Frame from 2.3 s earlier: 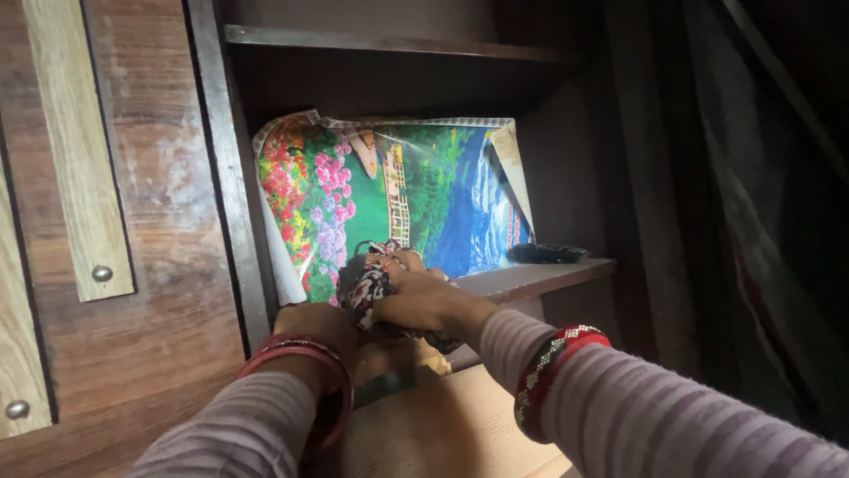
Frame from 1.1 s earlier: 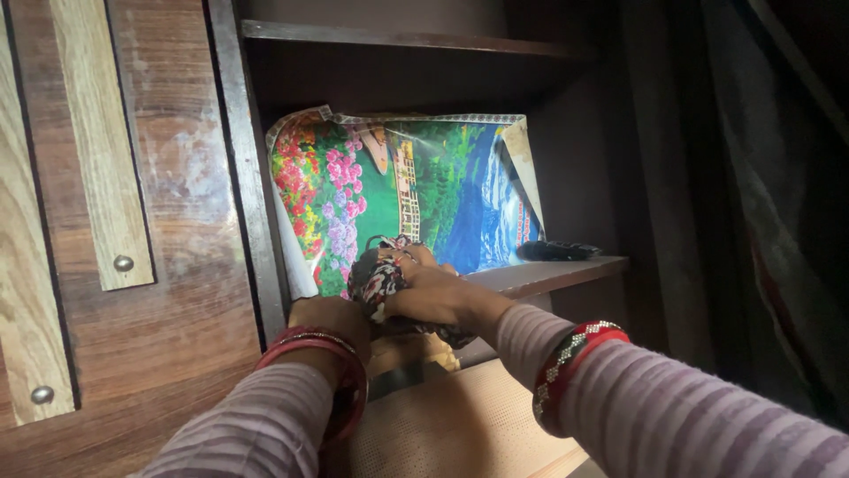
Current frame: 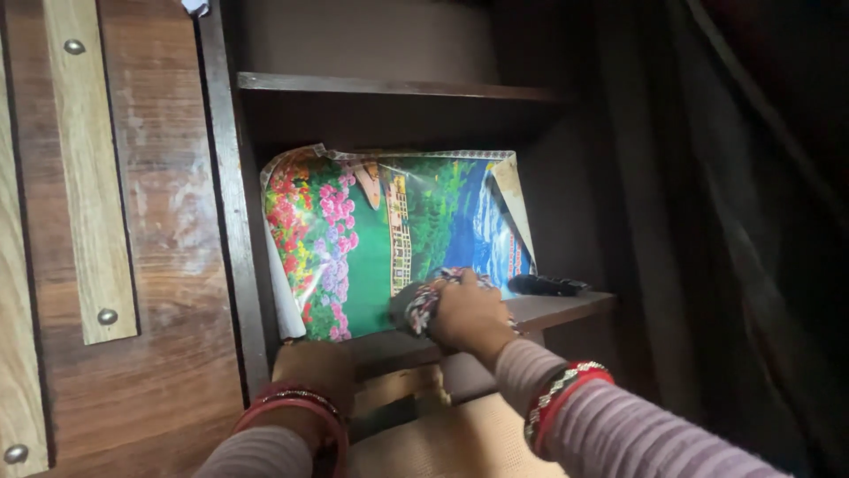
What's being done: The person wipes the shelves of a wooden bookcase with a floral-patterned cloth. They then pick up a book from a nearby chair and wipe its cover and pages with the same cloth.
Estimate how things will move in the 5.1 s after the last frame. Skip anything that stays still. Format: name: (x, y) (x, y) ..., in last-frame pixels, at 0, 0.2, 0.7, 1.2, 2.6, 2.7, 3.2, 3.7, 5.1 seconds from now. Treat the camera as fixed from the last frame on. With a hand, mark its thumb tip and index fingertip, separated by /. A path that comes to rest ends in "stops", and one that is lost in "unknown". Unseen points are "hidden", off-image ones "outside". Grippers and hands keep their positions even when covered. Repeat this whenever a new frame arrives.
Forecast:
black floral-patterned cloth: (424, 303) (345, 314) (420, 303) (426, 305) (357, 321) (359, 322) (427, 308) (392, 323) (433, 292)
left hand: (340, 382)/(334, 378) (341, 382)/(336, 380) (337, 381)/(330, 379) (353, 385)/(337, 381) (354, 362)/(346, 326) (354, 362)/(345, 330) (345, 381)/(338, 356) (345, 383)/(333, 362) (481, 394)/(450, 337)
right hand: (433, 343)/(426, 288) (364, 326)/(355, 300) (417, 332)/(420, 288) (419, 327)/(419, 292) (362, 343)/(353, 321) (368, 343)/(355, 318) (438, 335)/(422, 298) (400, 343)/(392, 312) (452, 309)/(440, 271)

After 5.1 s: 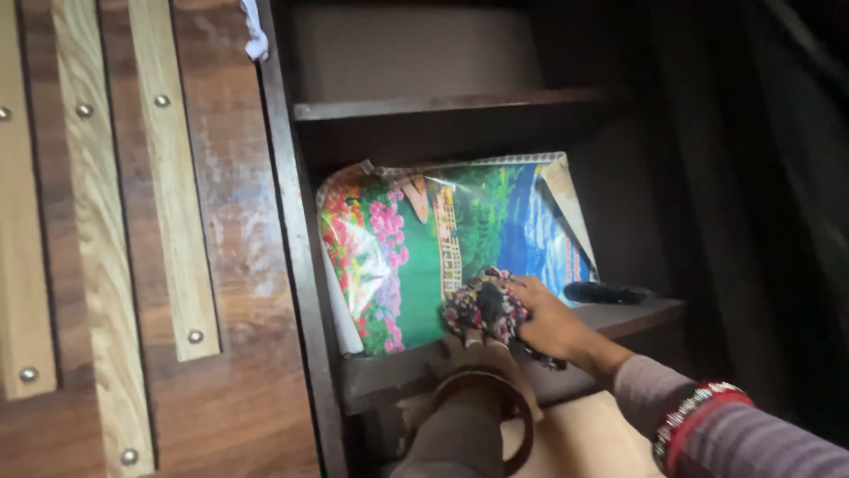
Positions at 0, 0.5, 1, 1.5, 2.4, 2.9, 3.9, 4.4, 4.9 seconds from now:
black floral-patterned cloth: (486, 307) (516, 306) (568, 297) (562, 316) outside hidden hidden hidden hidden
left hand: (544, 414)/(506, 354) (563, 453)/(518, 385) (535, 431)/(487, 365) (534, 436)/(481, 350) outside unknown
right hand: (506, 324)/(492, 285) (547, 328)/(528, 293) (596, 317)/(585, 286) (589, 364)/(563, 318) outside unknown

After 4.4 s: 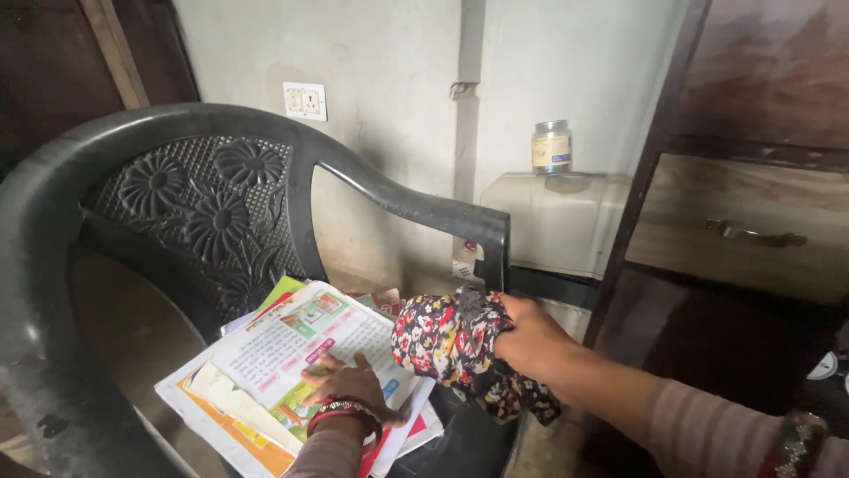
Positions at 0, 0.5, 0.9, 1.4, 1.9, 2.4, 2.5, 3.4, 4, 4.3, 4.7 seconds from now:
black floral-patterned cloth: (460, 347) (472, 335) (491, 309) (616, 136) outside outside outside outside outside outside outside
worn illustrated textbook: (316, 361) (320, 359) (317, 339) (556, 152) outside outside outside outside outside outside outside
left hand: (402, 425)/(353, 347) (402, 435)/(367, 374) (390, 324)/(368, 320) (499, 120)/(505, 116) (740, 7)/(802, 29) outside outside outside outside/(792, 181) outside (807, 21)/(808, 7)
right hand: (488, 344)/(467, 306) (493, 330)/(477, 296) (530, 314)/(506, 272) (672, 161)/(658, 104) outside outside outside outside outside outside outside

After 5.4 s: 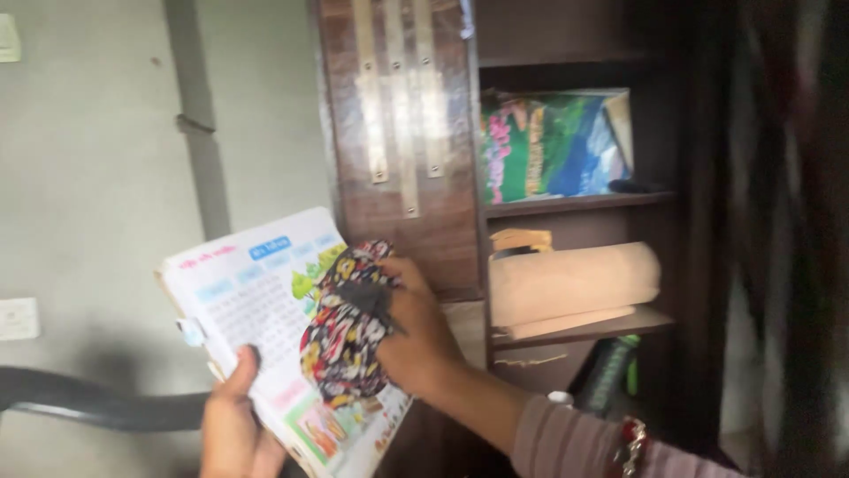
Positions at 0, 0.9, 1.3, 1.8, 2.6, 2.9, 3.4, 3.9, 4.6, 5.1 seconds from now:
black floral-patterned cloth: (350, 325) (328, 236) (264, 176) (283, 213) (288, 276) (322, 313) (291, 263) (385, 357) (337, 213) (285, 253)
worn illustrated textbook: (285, 339) (300, 323) (310, 331) (258, 314) (210, 251) (202, 275) (332, 320) (426, 304) (332, 337) (371, 328)
left hand: (253, 350)/(265, 325) (229, 312)/(248, 275) (226, 309)/(237, 273) (190, 294)/(182, 249) (167, 295)/(228, 256) (155, 301)/(213, 254) (285, 321)/(285, 293) (352, 359)/(341, 311) (372, 232)/(295, 207) (326, 254)/(263, 240)
right hand: (382, 335)/(350, 291) (315, 289)/(295, 221) (266, 264)/(195, 216) (292, 287)/(227, 237) (276, 363)/(233, 298) (291, 358)/(275, 277) (293, 371)/(252, 235) (395, 276)/(360, 192) (398, 260)/(386, 243) (396, 263)/(384, 257)

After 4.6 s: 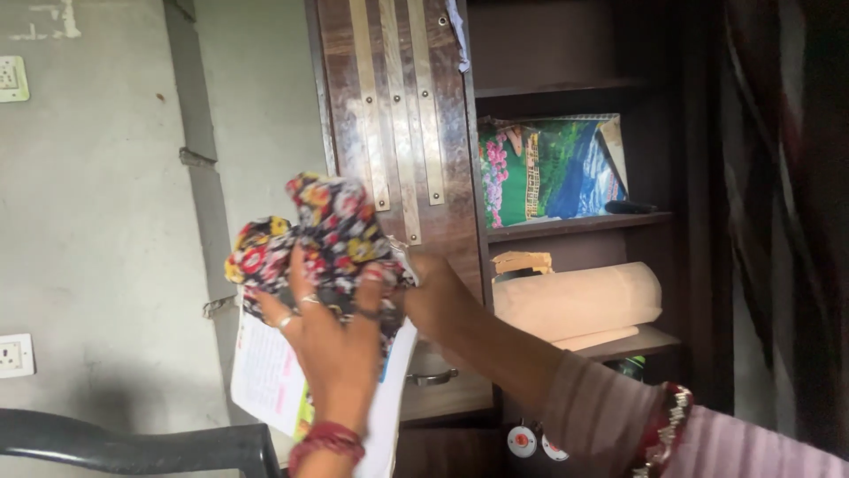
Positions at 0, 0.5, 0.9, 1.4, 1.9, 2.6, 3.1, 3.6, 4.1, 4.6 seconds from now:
black floral-patterned cloth: (322, 252) (274, 290) (269, 285) (332, 330) (344, 340) (370, 265) (370, 330) (313, 379) (394, 458) (311, 409)
worn illustrated textbook: (318, 372) (356, 362) (369, 346) (442, 348) (452, 331) (461, 354) (440, 388) (404, 436) (434, 359) (367, 371)
left hand: (355, 270)/(283, 247) (313, 291)/(253, 278) (308, 293)/(249, 279) (345, 308)/(316, 266) (341, 310)/(338, 301) (380, 259)/(343, 215) (376, 316)/(354, 290) (323, 386)/(304, 357) (399, 477)/(375, 431) (313, 385)/(296, 360)
right hand: (382, 295)/(370, 279) (379, 298)/(369, 292) (387, 281)/(375, 283) (402, 256)/(386, 243) (408, 250)/(391, 233) (418, 262)/(402, 250) (419, 278)/(412, 252) (376, 343)/(397, 376) (418, 374)/(407, 369) (376, 391)/(354, 368)

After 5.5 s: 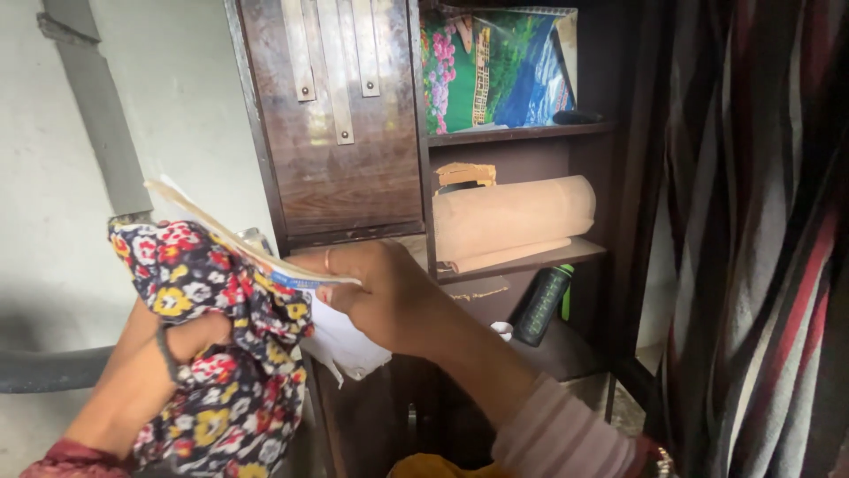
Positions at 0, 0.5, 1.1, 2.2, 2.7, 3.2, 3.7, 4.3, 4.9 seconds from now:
black floral-patterned cloth: (223, 339) (195, 335) (266, 280) (282, 250) (341, 260) (323, 283) (331, 285) (339, 285) (285, 265)
worn illustrated textbook: (285, 279) (287, 296) (336, 299) (344, 292) (365, 291) (365, 289) (367, 287) (369, 288) (333, 289)
left hand: (222, 323)/(215, 272) (192, 311)/(188, 290) (280, 255)/(221, 204) (304, 256)/(288, 233) (363, 288)/(353, 203) (265, 276)/(266, 205) (214, 249)/(207, 291) (261, 219)/(288, 231) (304, 249)/(249, 215)
right hand: (325, 289)/(296, 257) (330, 302)/(303, 265) (356, 274)/(353, 274) (364, 264)/(354, 263) (361, 279)/(364, 252) (390, 283)/(390, 251) (389, 281)/(394, 247) (388, 282)/(393, 246) (361, 289)/(355, 249)

